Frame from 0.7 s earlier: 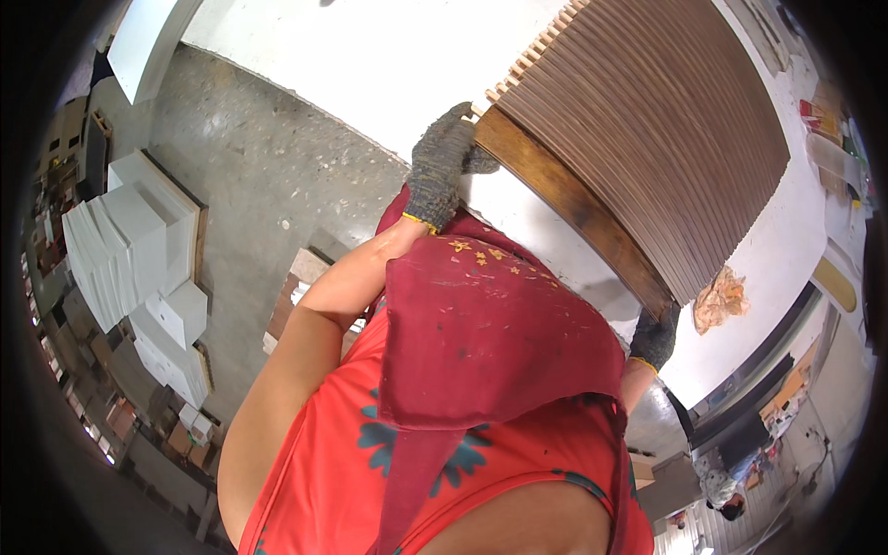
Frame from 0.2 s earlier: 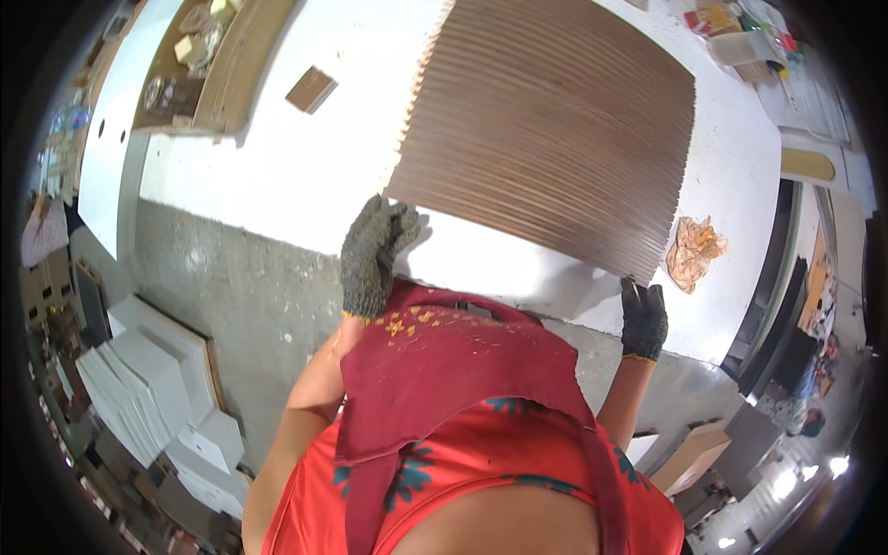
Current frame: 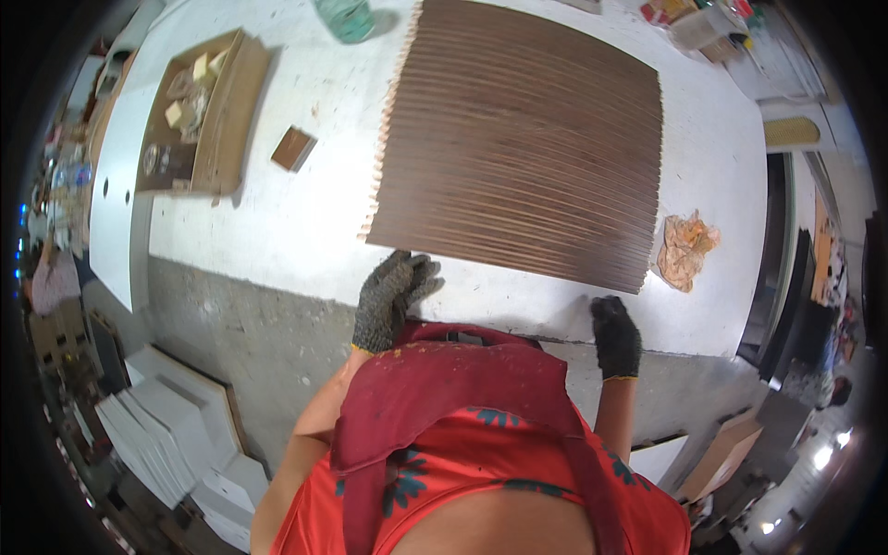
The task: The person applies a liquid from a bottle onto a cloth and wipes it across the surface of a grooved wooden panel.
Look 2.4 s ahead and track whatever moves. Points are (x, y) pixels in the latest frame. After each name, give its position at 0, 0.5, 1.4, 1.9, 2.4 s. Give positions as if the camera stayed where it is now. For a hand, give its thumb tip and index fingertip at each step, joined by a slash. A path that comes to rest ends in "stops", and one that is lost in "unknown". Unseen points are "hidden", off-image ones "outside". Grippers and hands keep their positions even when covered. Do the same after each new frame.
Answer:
grooved brown wooden panel of stacked slats: (520, 143) (519, 148) (534, 89) (524, 83) (524, 83)
crumpled orange-stained cloth: (685, 250) (685, 250) (685, 250) (696, 233) (717, 255)
left hand: (403, 266)/(417, 251) (416, 252)/(431, 258) (426, 161)/(442, 175) (403, 202)/(408, 190) (311, 171)/(255, 161)
right hand: (609, 311)/(606, 301) (563, 282)/(556, 291) (583, 205)/(577, 210) (673, 253)/(680, 238) (642, 259)/(657, 246)

